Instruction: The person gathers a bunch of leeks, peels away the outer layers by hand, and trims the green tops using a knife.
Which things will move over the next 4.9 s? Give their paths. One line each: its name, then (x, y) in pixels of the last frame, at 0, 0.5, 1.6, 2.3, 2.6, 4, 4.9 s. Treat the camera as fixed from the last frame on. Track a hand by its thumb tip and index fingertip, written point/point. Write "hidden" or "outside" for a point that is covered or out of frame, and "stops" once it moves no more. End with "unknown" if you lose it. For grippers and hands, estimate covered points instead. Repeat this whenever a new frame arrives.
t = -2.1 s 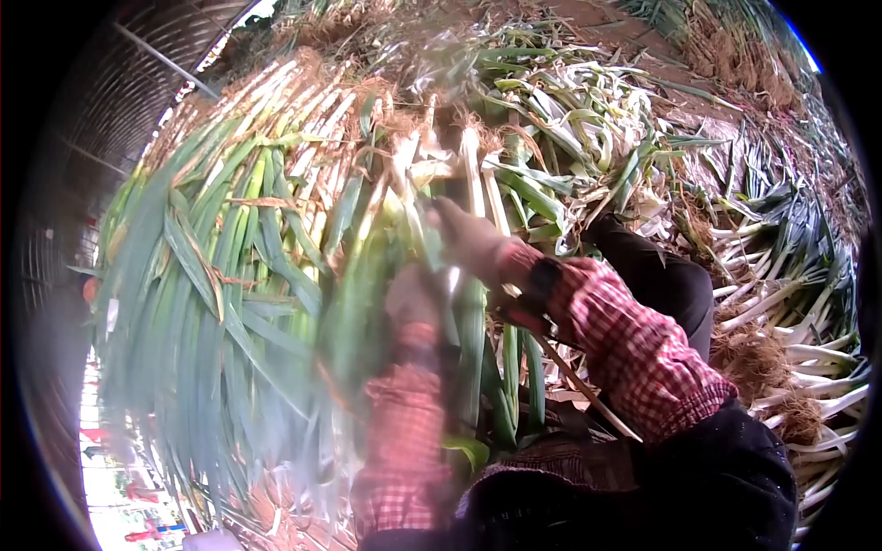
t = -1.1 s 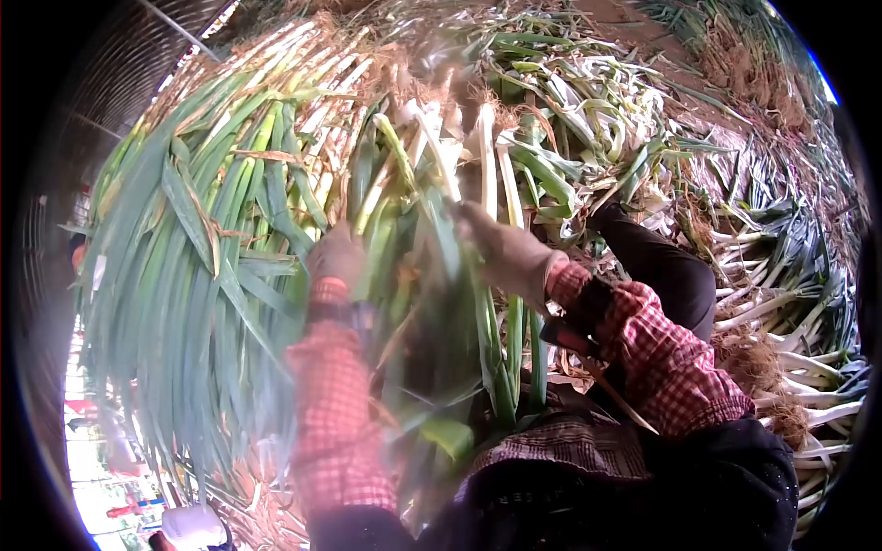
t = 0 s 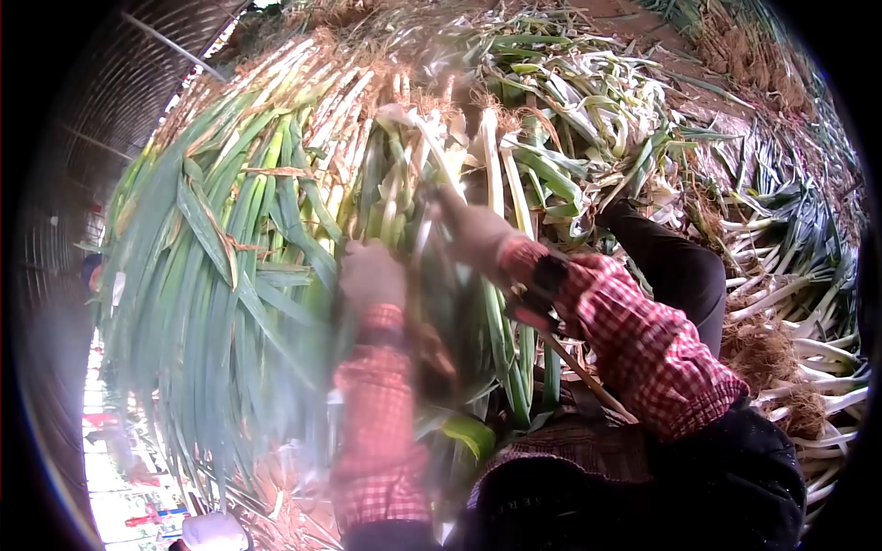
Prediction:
thin metal-tipped peeling tool with hose: (433, 198) (461, 223) (467, 208) (483, 296) (490, 292) (471, 268) (440, 252)
long leek with white stem: (386, 241) (422, 234) (462, 264) (462, 264) (462, 264) (462, 264) hidden
long leek with white stem: hidden hidden (398, 225) (409, 254) (423, 247) (404, 237) (416, 240)
left hand: (385, 254)/(375, 260) (444, 261)/(411, 259) (400, 235)/(386, 235) (413, 252)/(414, 263) (425, 245)/(411, 257) (406, 253)/(394, 244) (465, 312)/(469, 297)
right hand: (452, 238)/(442, 200) (501, 276)/(487, 210) (508, 255)/(481, 210) (549, 351)/(514, 293) (538, 337)/(509, 277) (504, 325)/(481, 259) (491, 289)/(451, 236)

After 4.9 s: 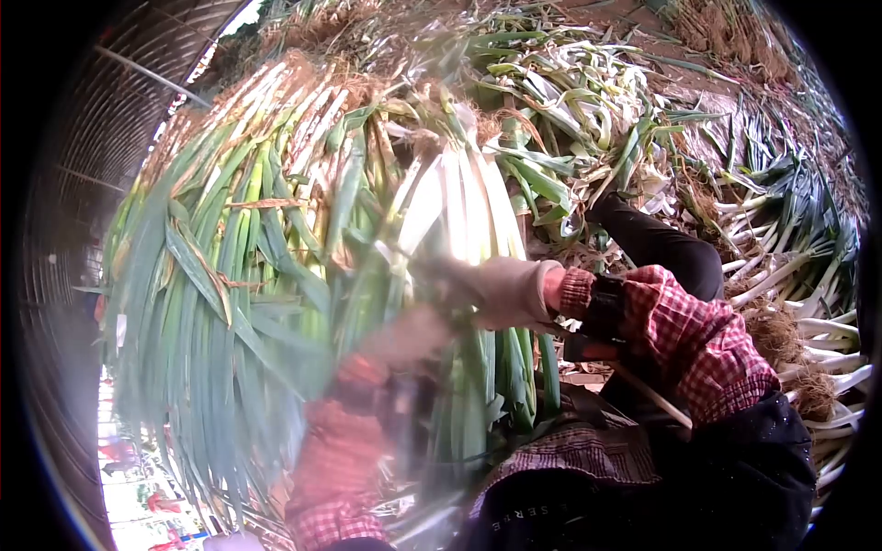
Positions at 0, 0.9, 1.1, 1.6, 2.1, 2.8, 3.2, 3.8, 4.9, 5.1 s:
thin metal-tipped peeling tool with hose: (425, 273) (473, 318) (468, 287) (450, 188) (480, 202) (474, 199) (486, 203) (520, 198) (490, 196) (475, 216)
long leek with white stem: (400, 262) (437, 278) (437, 278) hidden hidden hidden hidden hidden hidden hidden
long leek with white stem: hidden (399, 269) (384, 273) (411, 254) (446, 256) (427, 284) (441, 283) (479, 231) (439, 241) (439, 241)
left hand: (455, 330)/(459, 312) (408, 274)/(403, 273) (379, 286)/(368, 279) (421, 280)/(408, 269) (467, 289)/(447, 272) (431, 309)/(420, 291) (443, 301)/(425, 284) (489, 232)/(452, 226) (381, 174)/(379, 172) (274, 186)/(247, 189)
right hand: (478, 305)/(434, 255) (527, 368)/(492, 306) (518, 344)/(482, 287) (459, 228)/(452, 189) (512, 250)/(494, 197) (495, 249)/(476, 198) (515, 256)/(496, 200) (543, 254)/(522, 196) (518, 256)/(501, 189) (516, 272)/(491, 208)

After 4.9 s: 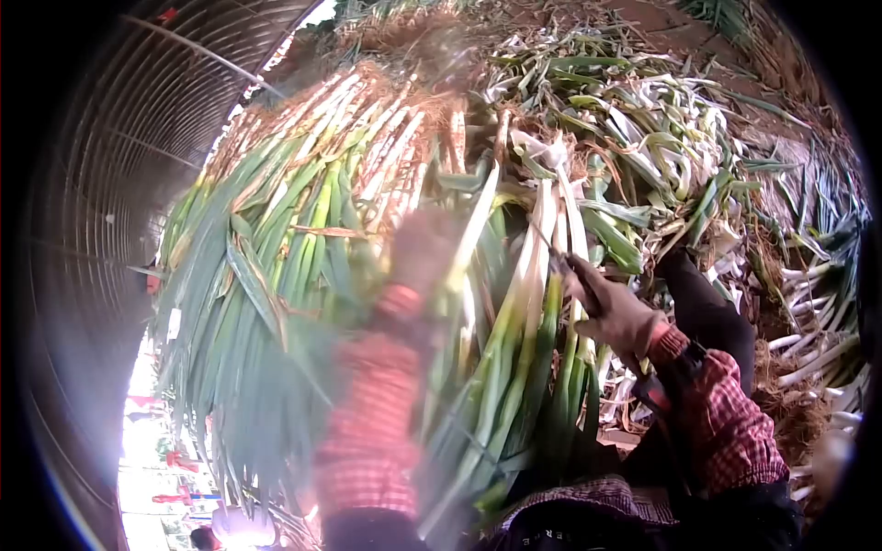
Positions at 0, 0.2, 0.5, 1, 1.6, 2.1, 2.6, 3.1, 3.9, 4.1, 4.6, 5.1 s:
thin metal-tipped peeling tool with hose: (560, 260) (542, 280) (537, 284) (518, 319) (508, 286) (498, 328) (510, 263) (519, 312) (498, 407) (510, 315) (523, 316) (489, 390)
slender leek with roots: (320, 220) (327, 206) (381, 249) (470, 331) (454, 328) (445, 341) (471, 371) (462, 416) stops
slender leek with roots: hidden hidden hidden hidden hidden hidden hidden (382, 255) (424, 331) (417, 334) (435, 339) (439, 349)
left hand: (450, 222)/(449, 218) (339, 212)/(312, 212) (395, 281)/(370, 249) (464, 350)/(450, 328) (463, 341)/(444, 323) (448, 342)/(433, 328) (470, 388)/(456, 364) (380, 258)/(373, 257) (412, 308)/(413, 309) (407, 318)/(407, 317) (450, 325)/(432, 324) (438, 323)/(439, 323)
right hand: (578, 328)/(572, 253) (574, 344)/(559, 273) (570, 353)/(554, 280) (548, 383)/(531, 310) (521, 337)/(512, 277) (529, 394)/(511, 324) (531, 318)/(521, 252) (552, 392)/(544, 312) (538, 474)/(516, 408) (528, 376)/(525, 305) (541, 385)/(532, 311) (522, 457)/(502, 383)

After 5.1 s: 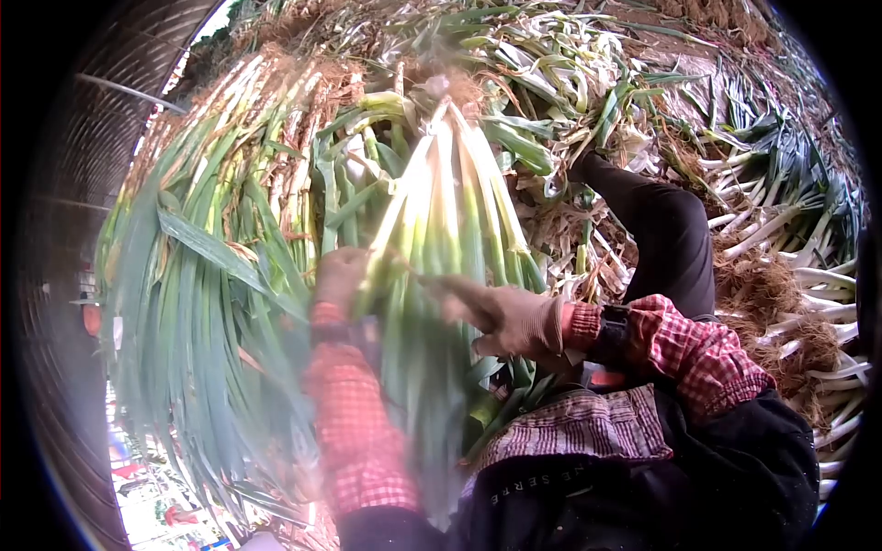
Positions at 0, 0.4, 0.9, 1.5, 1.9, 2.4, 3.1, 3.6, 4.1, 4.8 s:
thin metal-tipped peeling tool with hose: (427, 282) (417, 282) (424, 244) (414, 230) (407, 175) (400, 195) (432, 208) (419, 171) (424, 252) (417, 157)
slender leek with roots: (371, 269) (365, 260) (362, 250) (355, 245) (354, 264) (391, 233) (391, 233) hidden hidden hidden
thick leek with white stem: hidden hidden hidden hidden hidden (302, 188) (365, 221) (364, 257) (363, 235) (367, 221)
left hand: (366, 253)/(367, 255) (339, 250)/(340, 255) (381, 253)/(360, 256) (369, 248)/(349, 253) (367, 273)/(351, 278) (316, 194)/(293, 187) (377, 211)/(358, 219) (371, 277)/(351, 264) (364, 229)/(354, 231) (374, 223)/(365, 226)
right hand: (482, 346)/(439, 274) (475, 334)/(426, 268) (465, 296)/(431, 228) (445, 283)/(429, 226) (434, 217)/(415, 173) (440, 248)/(417, 195) (482, 287)/(451, 212) (445, 217)/(423, 166) (495, 327)/(460, 256) (433, 197)/(419, 162)

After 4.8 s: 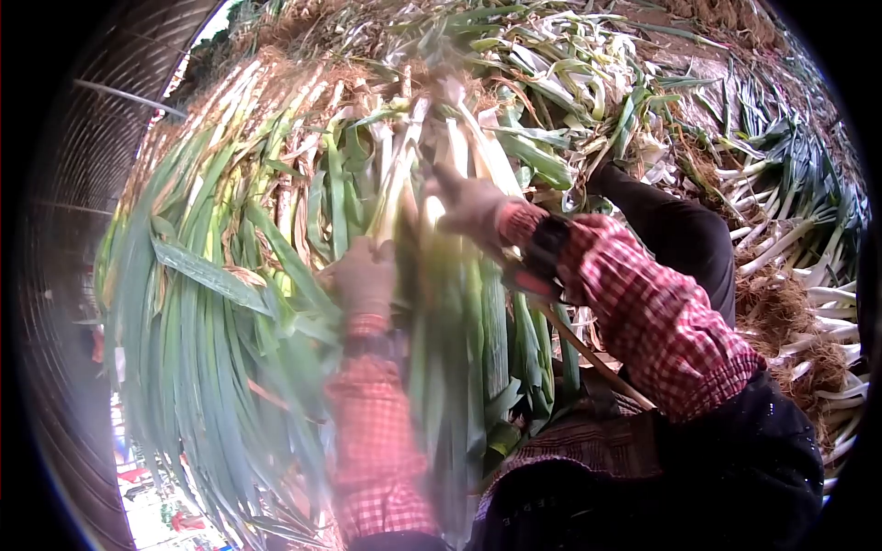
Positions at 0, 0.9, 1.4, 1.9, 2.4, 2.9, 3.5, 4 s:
thin metal-tipped peeling tool with hose: (431, 176) (443, 297) (426, 175) (447, 219) (433, 186) (447, 261) (442, 156) (466, 207)
thick leek with white stem: (378, 245) (382, 265) (383, 224) (377, 251) (395, 270) (401, 271) (396, 258) (435, 292)
left hand: (386, 248)/(375, 250) (387, 261)/(372, 250) (395, 232)/(370, 226) (393, 234)/(386, 228) (402, 265)/(393, 243) (403, 281)/(391, 261) (379, 239)/(374, 240) (421, 279)/(420, 271)
right hand: (450, 222)/(434, 181) (496, 362)/(457, 278) (445, 226)/(432, 177) (497, 298)/(481, 214) (481, 260)/(453, 201) (518, 344)/(477, 258) (479, 204)/(456, 163) (515, 267)/(479, 194)

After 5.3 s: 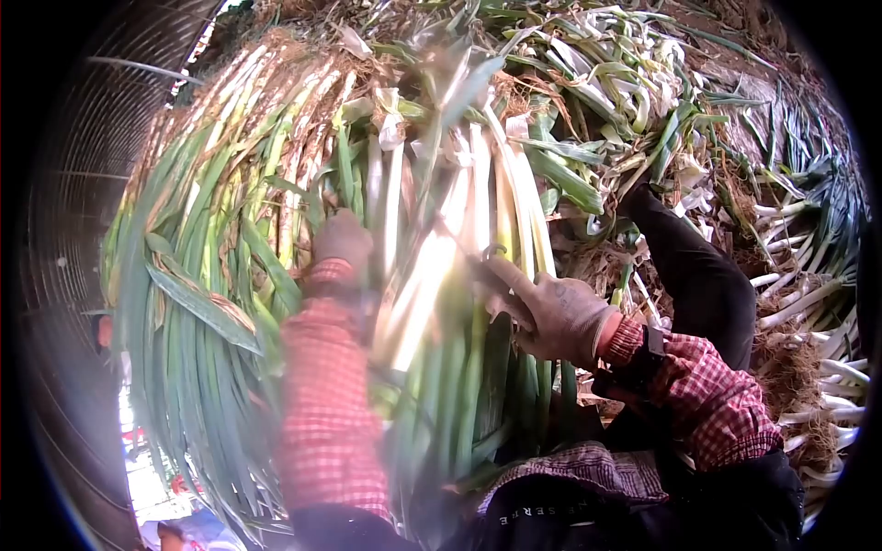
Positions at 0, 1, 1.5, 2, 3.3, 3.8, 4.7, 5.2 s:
thin metal-tipped peeling tool with hose: (471, 259) (473, 263) (467, 281) (461, 346) (444, 273) (362, 249) (419, 304) (426, 266)
leek with yellow-green stem: hidden (263, 211) (387, 271) (376, 311) (406, 297) hidden hidden hidden
leek with yellow-green stem: hidden hidden hidden (325, 300) (325, 300) (315, 303) (348, 315) (379, 303)
left hand: (366, 227)/(346, 228) (261, 220)/(248, 213) (388, 283)/(377, 262) (366, 305)/(361, 308) (372, 303)/(369, 305) (332, 324)/(317, 319) (363, 327)/(349, 306) (384, 322)/(373, 301)
right hand: (526, 329)/(497, 253) (526, 333)/(499, 256) (524, 370)/(498, 272) (511, 431)/(486, 335) (484, 349)/(459, 274) (396, 317)/(371, 252) (460, 381)/(439, 294) (460, 345)/(447, 265)

